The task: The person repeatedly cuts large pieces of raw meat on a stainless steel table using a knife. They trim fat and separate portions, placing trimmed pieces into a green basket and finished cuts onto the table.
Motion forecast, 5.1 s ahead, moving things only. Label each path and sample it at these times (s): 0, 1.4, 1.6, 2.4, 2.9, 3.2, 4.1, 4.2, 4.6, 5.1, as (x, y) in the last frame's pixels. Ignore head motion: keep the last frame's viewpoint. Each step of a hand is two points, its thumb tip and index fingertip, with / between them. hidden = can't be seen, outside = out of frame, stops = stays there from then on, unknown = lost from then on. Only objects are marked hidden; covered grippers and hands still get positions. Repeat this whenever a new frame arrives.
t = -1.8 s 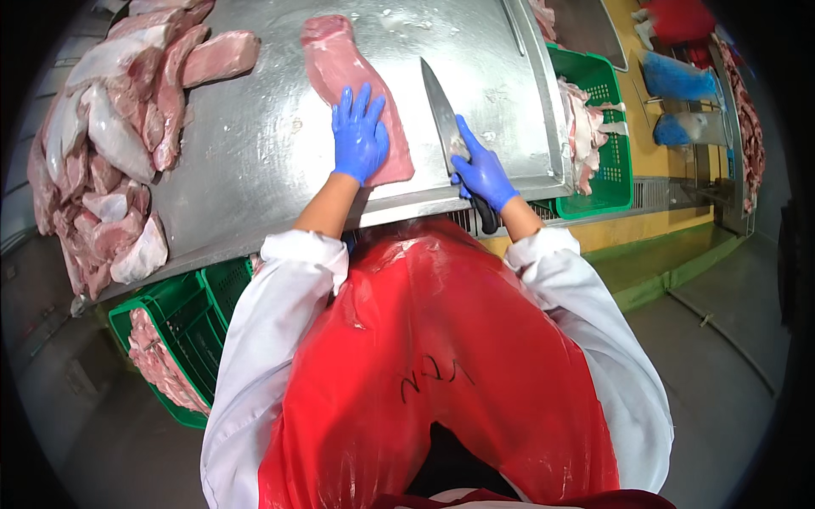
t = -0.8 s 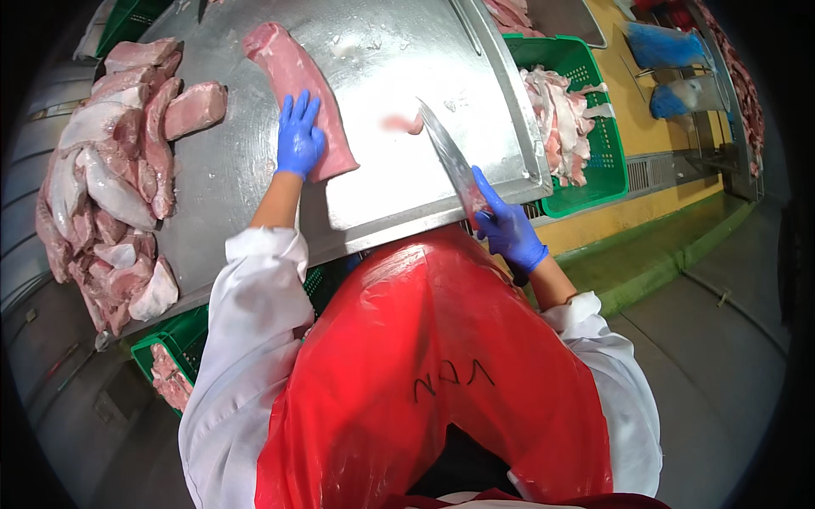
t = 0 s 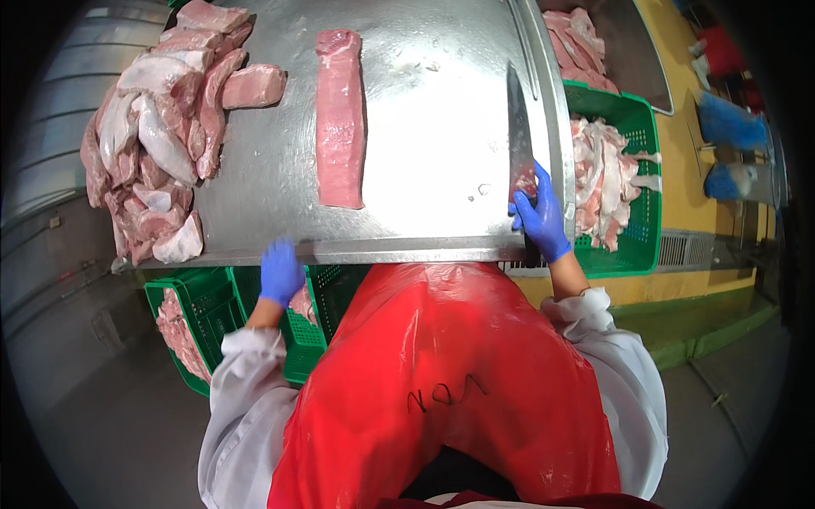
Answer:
large knife: (522, 163) (401, 201) (453, 191) (559, 196) (491, 198) (481, 200) (515, 195) (519, 182) (466, 135) (436, 77)
trimmed pink pork loin: (340, 120) (308, 197) (340, 109) outside hidden hidden hidden hidden hidden hidden
pink pork loin half: hidden (409, 120) (409, 120) outside hidden hidden hidden hidden hidden hidden
fat-covered pork loin: (155, 74) (155, 74) (155, 74) (155, 74) (155, 74) (160, 77) (295, 139) (333, 142) (382, 174) (377, 145)
left hand: (297, 261)/(291, 234) (308, 187)/(309, 171) (328, 84)/(339, 72) outside (191, 127)/(165, 137) (197, 85)/(187, 80) (344, 113)/(320, 84) (346, 129)/(326, 105) (398, 137)/(382, 102) (382, 97)/(374, 69)
right hand: (519, 197)/(533, 160) (415, 214)/(404, 180) (457, 219)/(466, 174) (546, 230)/(575, 199) (488, 232)/(511, 191) (476, 236)/(502, 195) (510, 226)/(535, 194) (514, 211)/(530, 182) (460, 155)/(465, 143) (430, 80)/(451, 51)

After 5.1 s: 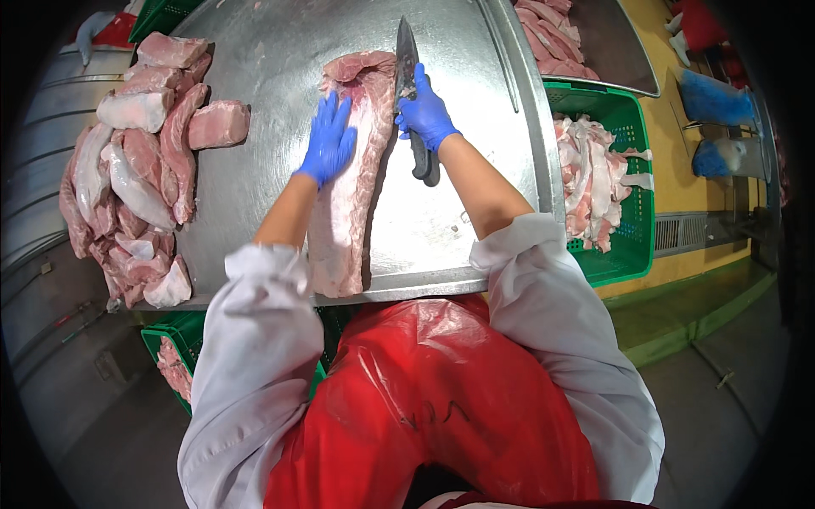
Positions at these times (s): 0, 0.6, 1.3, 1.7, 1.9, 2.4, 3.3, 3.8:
large knife: (409, 95) (409, 103) (414, 180) (395, 148) (391, 132) (398, 168) (396, 209) (402, 279)
fat-covered pork loin: (352, 176) (355, 183) (361, 166) (344, 178) (347, 180) (348, 172) (338, 174) (348, 156)
small curved meat trimming: hidden hidden (404, 121) (433, 105) stops
left hand: (353, 123)/(342, 92) (371, 141)/(379, 111) (346, 87)/(338, 67) (349, 182)/(345, 147) (355, 181)/(349, 146) (363, 158)/(353, 125) (372, 190)/(371, 162) (368, 157)/(368, 130)
right hand: (402, 100)/(423, 64) (402, 126)/(425, 88) (424, 192)/(428, 152) (383, 158)/(404, 118) (378, 153)/(405, 110) (395, 178)/(403, 131) (402, 238)/(412, 189) (409, 311)/(414, 273)

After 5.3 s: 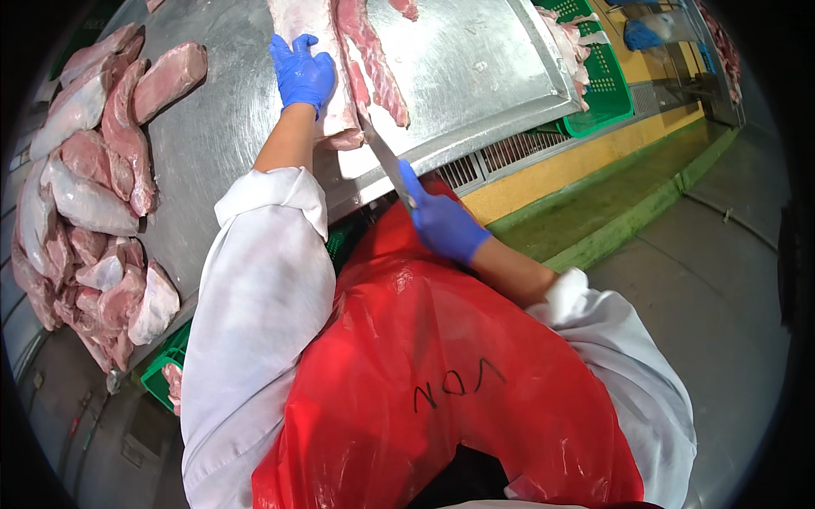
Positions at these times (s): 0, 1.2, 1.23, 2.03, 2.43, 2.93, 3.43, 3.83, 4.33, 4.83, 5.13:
large knife: (397, 178) (569, 110) (570, 101) (484, 36) (537, 93) (541, 95) (550, 59) outside (402, 15) (368, 10) outside
fat-covered pork loin: (316, 51) (255, 25) (255, 25) (255, 25) (224, 34) (295, 43) (294, 48) (267, 66) (269, 68) (275, 67) (291, 53)
small curved meat trimming: (404, 8) outside outside hidden hidden hidden hidden hidden hidden hidden hidden
lean meat strip: (376, 61) (381, 34) (381, 34) hidden hidden hidden hidden hidden hidden hidden hidden
left hand: (321, 54)/(311, 38) outside outside (264, 124)/(224, 97) (223, 30)/(226, 35) (297, 71)/(283, 35) outside (343, 4)/outside outside outside outside
right hand: (419, 213)/(416, 160) (578, 142)/(582, 98) (580, 139)/(583, 96) (506, 63)/(494, 21) (546, 124)/(548, 84) (549, 126)/(553, 84) (555, 85)/(560, 49) (460, 18)/outside (415, 26)/outside (375, 20)/outside (393, 54)/(378, 34)

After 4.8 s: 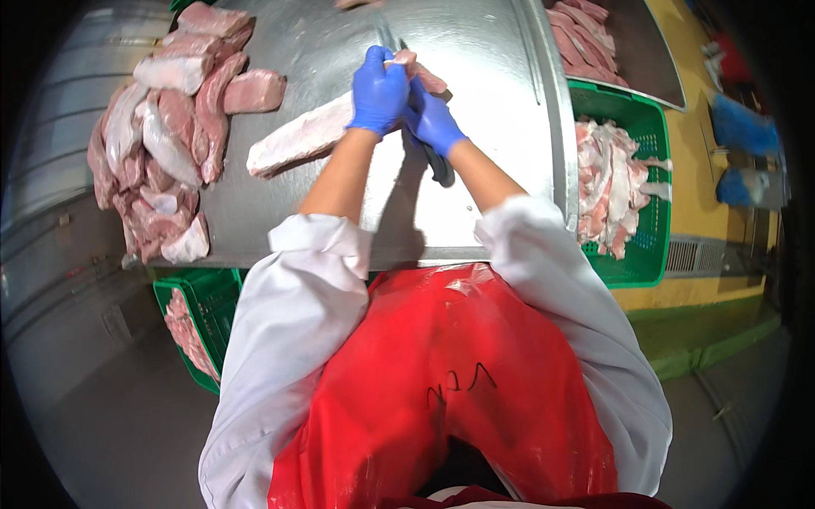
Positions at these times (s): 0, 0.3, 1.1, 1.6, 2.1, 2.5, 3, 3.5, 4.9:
large knife: (410, 108) (396, 78) (338, 176) (303, 147) (283, 197) (265, 204) (424, 251) (464, 206) (452, 173)
long fatty meat strip: (414, 70) (432, 78) (356, 96) (349, 107) (304, 138) (256, 145) (316, 185) (371, 189) (381, 242)
left hand: (398, 65)/(394, 65) (441, 88)/(440, 80) (418, 66)/(398, 44) (423, 97)/(427, 68) (361, 129)/(357, 84) (305, 162)/(314, 97) (205, 234)/(204, 220) (411, 173)/(409, 169) (420, 239)/(419, 233)
right hand: (409, 122)/(409, 92) (416, 158)/(416, 131) (333, 188)/(336, 153) (297, 174)/(307, 145) (279, 203)/(279, 184) (268, 224)/(266, 204) (448, 273)/(434, 245) (488, 237)/(479, 208) (477, 196)/(470, 167)

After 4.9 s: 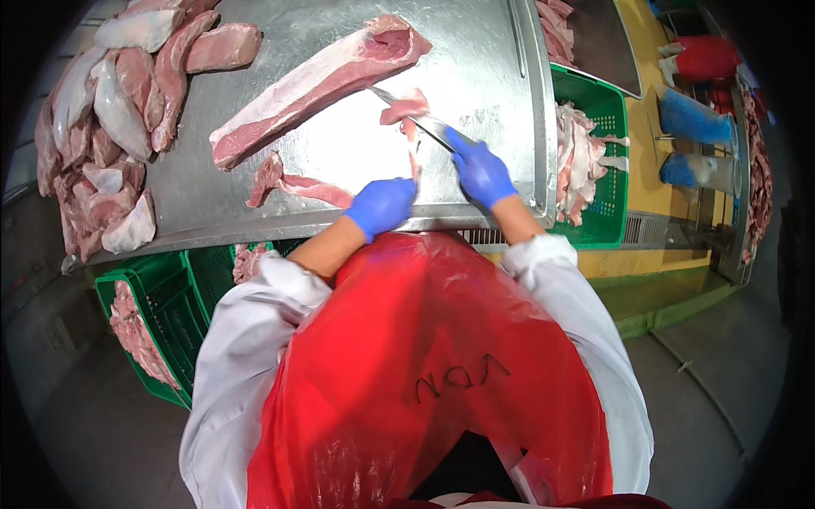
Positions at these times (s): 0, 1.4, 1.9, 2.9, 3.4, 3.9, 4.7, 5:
large knife: (436, 134) (527, 168) (418, 185) (390, 169) (474, 163) (351, 143) (484, 180) (556, 215)
long fatty meat strip: (357, 204) (364, 153) (360, 168) (363, 171) (361, 171) (360, 168) (702, 141) hidden
small meat scrap: (404, 109) (509, 124) (508, 100) stops
left hand: (400, 199)/(398, 193) (342, 185)/(325, 157) (356, 178)/(349, 181) (352, 180)/(351, 191) (349, 182)/(347, 190) (347, 179)/(342, 187) (679, 123)/(656, 102) (555, 97)/(561, 84)
right hand: (459, 157)/(453, 129) (518, 171)/(516, 152) (435, 200)/(420, 169) (421, 194)/(408, 165) (501, 192)/(490, 165) (401, 156)/(365, 132) (503, 208)/(502, 168) (545, 240)/(565, 218)

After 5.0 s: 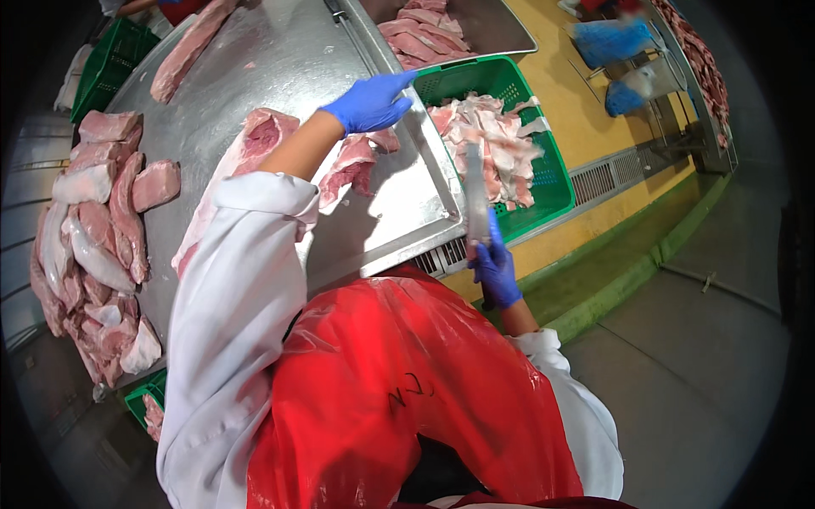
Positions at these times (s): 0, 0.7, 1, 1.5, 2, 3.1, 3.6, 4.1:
large knife: (478, 216) (394, 165) (297, 99) (299, 143) (370, 110) (271, 193) (264, 178) (251, 184)
fat-covered pork loin: (229, 172) (229, 172) (229, 172) (232, 184) (233, 188) (242, 178) (231, 177) (228, 192)
ragged lean meat offcut: (349, 168) (205, 341) hidden hidden hidden hidden hidden hidden
left hand: (412, 110)/(418, 93) (219, 343)/(215, 339) (216, 314)/(207, 311) (227, 174)/(225, 172) (287, 143)/(276, 147) (261, 112)/(253, 120) (251, 91)/(253, 104) (166, 41)/(184, 29)
right hand: (475, 245)/(490, 214) (389, 171)/(398, 136) (301, 108)/(294, 79) (314, 161)/(313, 136) (367, 126)/(377, 94) (270, 186)/(271, 154) (249, 177)/(252, 160) (252, 194)/(252, 159)

